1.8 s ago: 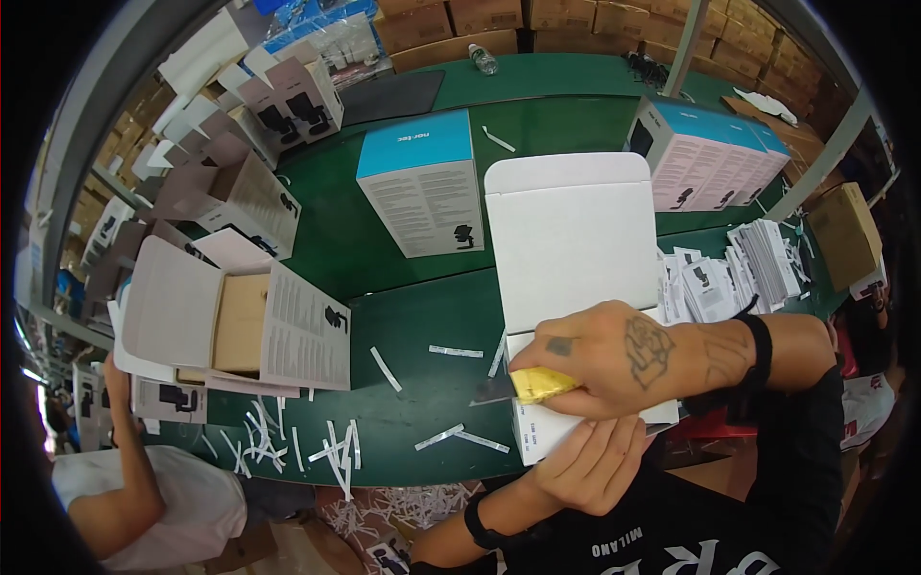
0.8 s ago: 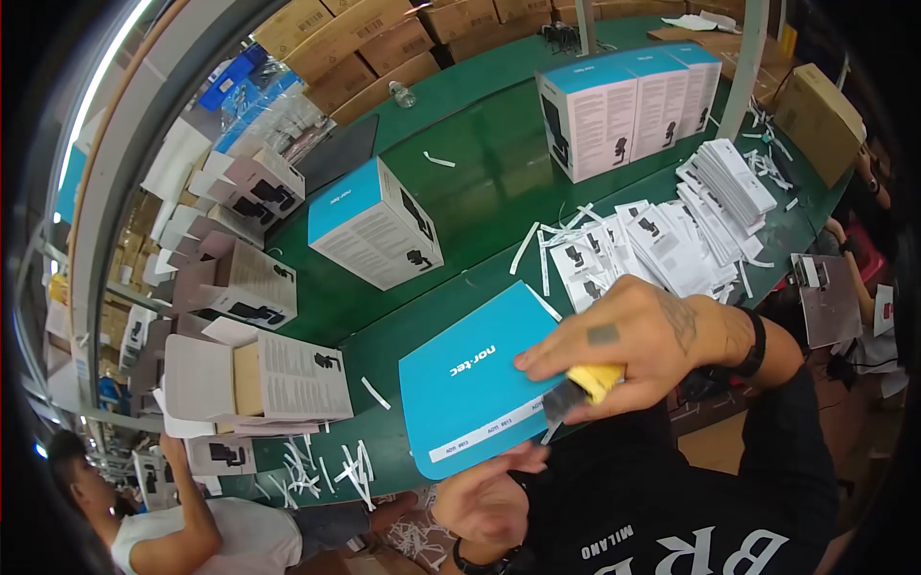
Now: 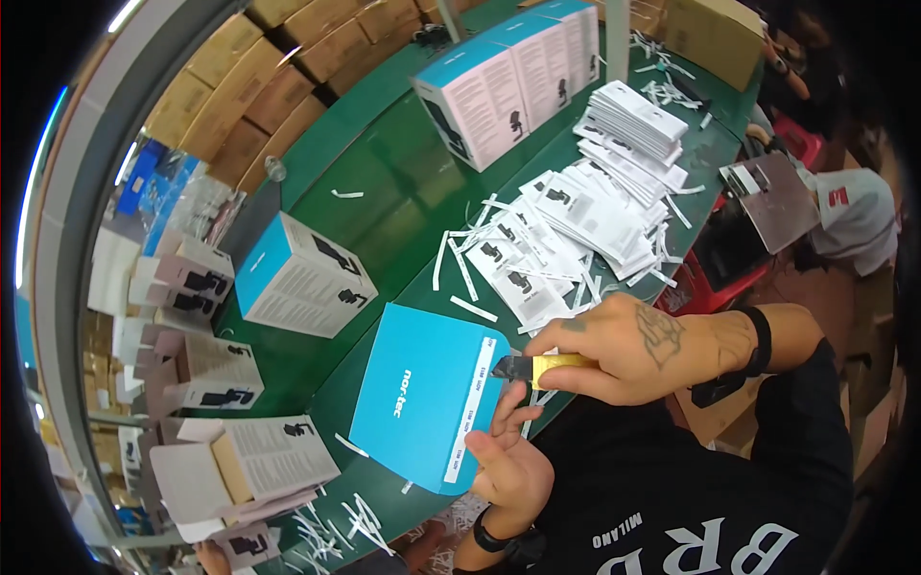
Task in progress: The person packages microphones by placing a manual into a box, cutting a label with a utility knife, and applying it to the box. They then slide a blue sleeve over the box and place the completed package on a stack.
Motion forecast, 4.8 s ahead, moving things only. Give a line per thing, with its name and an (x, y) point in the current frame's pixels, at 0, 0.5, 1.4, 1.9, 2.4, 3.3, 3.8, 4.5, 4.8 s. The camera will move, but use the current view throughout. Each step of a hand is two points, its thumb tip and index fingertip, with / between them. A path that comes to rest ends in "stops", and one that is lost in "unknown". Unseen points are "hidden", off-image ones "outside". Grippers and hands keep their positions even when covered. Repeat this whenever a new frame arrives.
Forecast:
yellow utility knife: (544, 369) (525, 389) (502, 408) (549, 275) (445, 374) (461, 392) (464, 394) stops
white printed label strip: (471, 410) (466, 413) (440, 456) hidden hidden hidden hidden hidden hidden
left hand: (457, 440)/(462, 391) (458, 441)/(459, 386) (450, 443)/(439, 405) (420, 444)/(410, 406) (402, 479)/(395, 436) (385, 482)/(334, 464) (421, 457)/(376, 422) (434, 440)/(409, 396) (397, 452)/(347, 383)
right hand: (552, 386)/(534, 354) (519, 394)/(523, 379) (495, 425)/(483, 391) (494, 305)/(483, 269) (447, 441)/(381, 389) (444, 414)/(400, 403) (452, 404)/(413, 391) (453, 411)/(420, 401) (447, 420)/(414, 406)

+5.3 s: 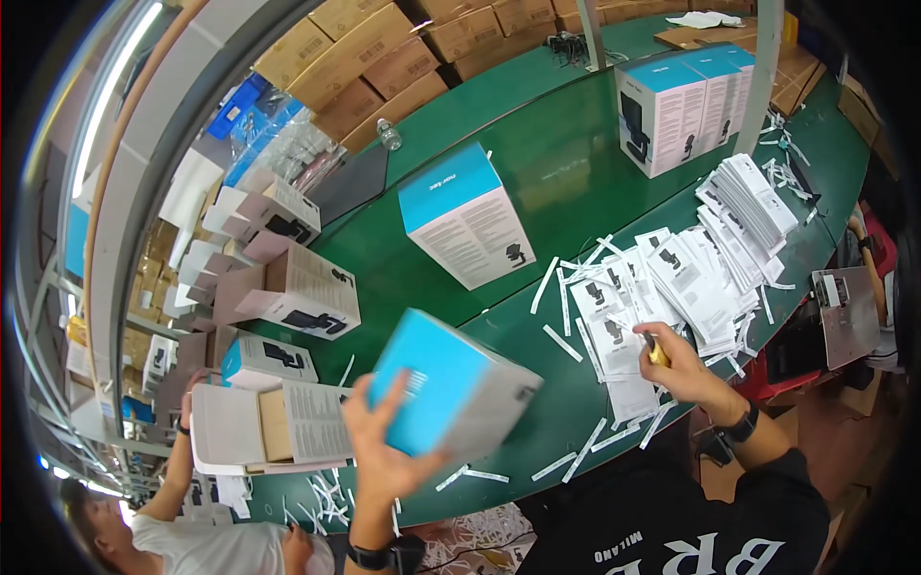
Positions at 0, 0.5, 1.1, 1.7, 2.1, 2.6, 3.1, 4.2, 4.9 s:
yellow utility knife: (655, 349) (610, 419) (658, 305) (723, 221) (732, 273) (741, 356) (730, 364) (794, 381) (804, 378)
white microphone box with blue lid: (449, 391) (424, 253) (475, 213) stops
white microphone box with blue lid: (307, 292) (307, 292) (323, 283) (447, 314) (499, 333) (473, 349) stops
white folded manual: (623, 362) (623, 362) (623, 362) (663, 288) (672, 330) (672, 330) (694, 328) (729, 387) (630, 306)
left hand: (434, 452)/(402, 378) (414, 232)/(369, 217) (326, 257)/(314, 254) (451, 370)/(449, 363) (519, 418)/(503, 391) (545, 415)/(538, 406) (640, 342)/(630, 307) (614, 437)/(613, 412) (452, 489)/(438, 478)
right hand: (643, 372)/(632, 335) (608, 431)/(598, 404) (645, 315)/(659, 298) (697, 236)/(700, 224) (722, 279)/(731, 262) (716, 363)/(725, 353) (720, 368)/(731, 360) (782, 375)/(779, 370) (749, 349)/(755, 299)

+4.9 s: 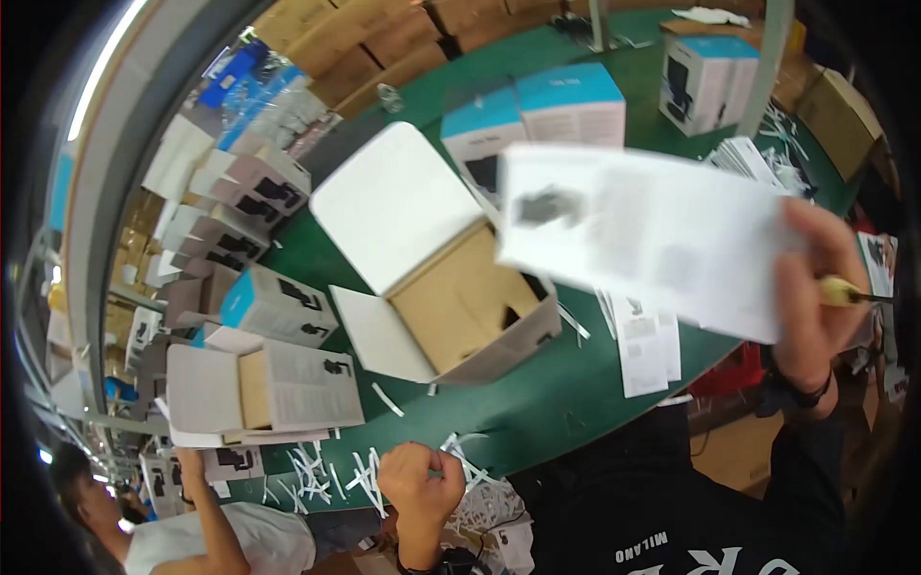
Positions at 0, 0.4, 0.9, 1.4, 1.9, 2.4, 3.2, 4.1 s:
yellow utility knife: (842, 292) (435, 388) (209, 228) (297, 258) (597, 165) (538, 230) (540, 222) (528, 267)
white microphone box with blue lid: (468, 302) (459, 299) (483, 289) (471, 305) (473, 289) (483, 303) hidden (487, 315)
white folded manual: (648, 237) (432, 331) (364, 306) (397, 326) hidden hidden hidden hidden
left hand: (443, 451)/(428, 438) (398, 387)/(344, 348) (390, 371)/(352, 335) (394, 361)/(369, 330) (391, 342)/(335, 307) (539, 325)/(475, 267) unknown
right hand: (783, 265)/(786, 208) (424, 364)/(343, 333) (251, 270)/(263, 246) (327, 272)/(342, 259) (567, 203)/(540, 176) (515, 259)/(514, 211) (536, 234)/(524, 217) (519, 288)/(523, 261)

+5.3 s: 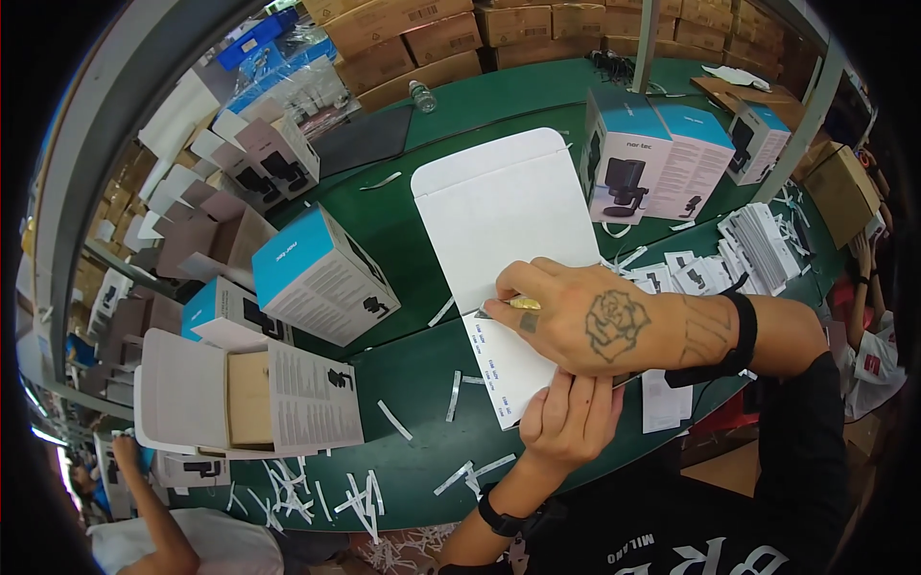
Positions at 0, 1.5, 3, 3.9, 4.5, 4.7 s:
yellow utility knife: (521, 303) (462, 327) (620, 345) (571, 325) (668, 334) (745, 303)
white microphone box with blue lid: (540, 352) (530, 359) (502, 340) (485, 364) (553, 346) (661, 312)
white printed label strip: hidden hidden (544, 378) (457, 358) (564, 364) (674, 329)
left hand: (610, 385)/(598, 363) (597, 394)/(589, 370) (532, 401)/(521, 380) (477, 447)/(492, 394) (578, 378)/(589, 338) (685, 341)/(680, 304)
right hand: (524, 331)/(503, 303) (467, 352)/(445, 317) (627, 367)/(612, 321) (550, 370)/(535, 301) (673, 358)/(658, 312) (742, 319)/(725, 280)

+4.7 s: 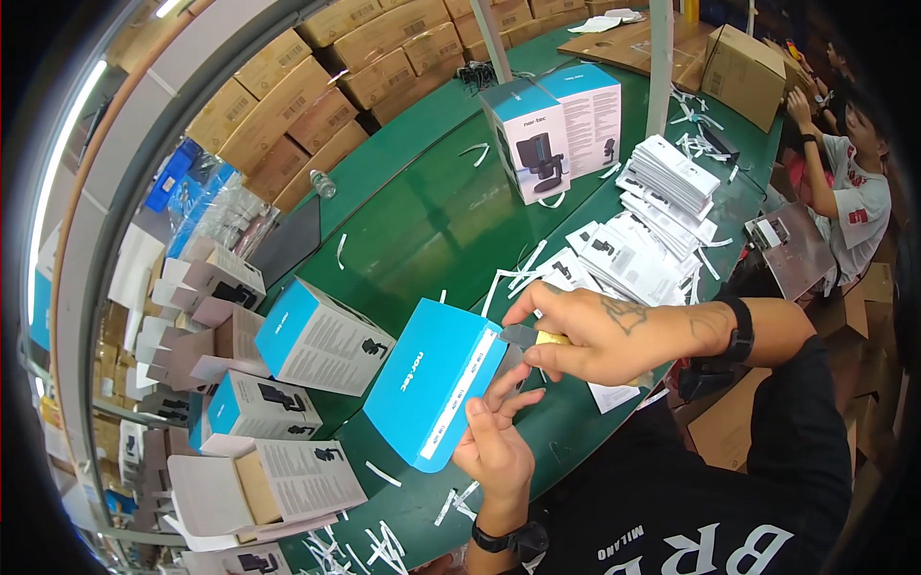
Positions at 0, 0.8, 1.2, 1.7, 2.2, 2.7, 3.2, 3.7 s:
yellow utility knife: (541, 339) (530, 339) (543, 307) hidden hidden hidden (578, 253) (533, 299)
white microphone box with blue lid: (439, 385) (448, 375) (451, 375) (457, 370) (460, 364) (451, 379) (451, 381) (431, 411)
white printed label strip: (459, 394) (470, 390) (473, 380) (477, 376) (481, 376) (470, 411) hidden hidden
left hand: (466, 403)/(471, 364) (485, 387)/(492, 353) (486, 383)/(483, 343) (491, 378)/(484, 340) (496, 374)/(498, 339) (487, 395)/(506, 366) (490, 390)/(484, 350) (382, 463)/(350, 433)
right hand: (531, 362)/(512, 325) (528, 361)/(505, 310) (545, 332)/(525, 284) (554, 324)/(518, 257) (540, 350)/(493, 280) (519, 406)/(475, 345) (578, 283)/(551, 217) (517, 339)/(472, 276)

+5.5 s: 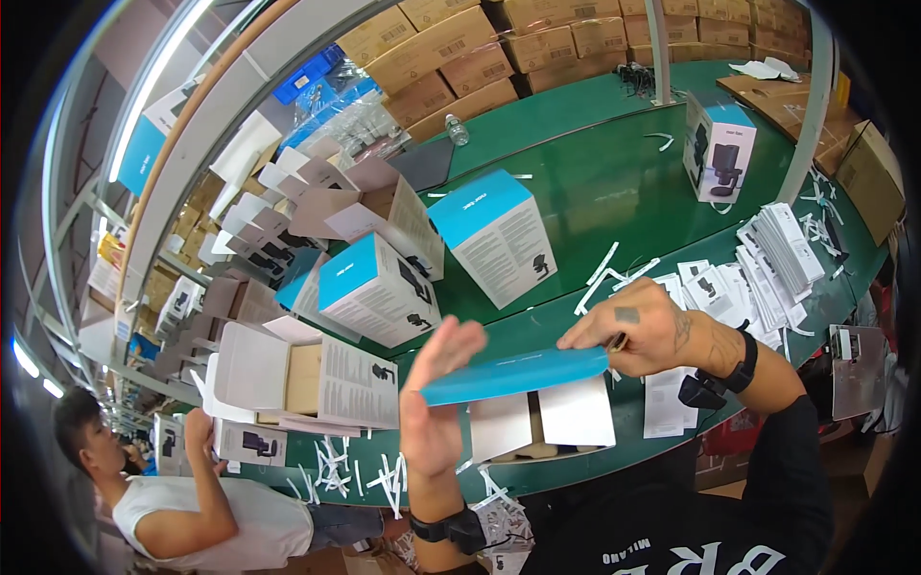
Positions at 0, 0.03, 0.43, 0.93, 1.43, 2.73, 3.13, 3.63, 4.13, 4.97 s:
yellow utility knife: (617, 342) (618, 337) (628, 378) (622, 371) (649, 423) (643, 443) (654, 420) (639, 376) (667, 389) (698, 404)
white microphone box with blue lid: (532, 400) (533, 397) (527, 413) (530, 422) (559, 422) (539, 414) (546, 404) (530, 402) (560, 403) (519, 226)
left hand: (420, 393)/(406, 320) (428, 401)/(418, 324) (475, 450)/(450, 365) (495, 445)/(426, 377) (547, 471)/(528, 446) (534, 479)/(515, 444) (534, 471)/(528, 442) (533, 471)/(519, 441) (566, 454)/(556, 398) (526, 246)/(470, 224)
right hand: (591, 346)/(588, 346) (589, 346)/(587, 342) (584, 418)/(574, 360) (589, 418)/(569, 368) (616, 440)/(601, 402) (617, 445)/(600, 427) (615, 430)/(604, 409) (595, 437)/(590, 425) (609, 445)/(614, 431) (695, 414)/(675, 378)

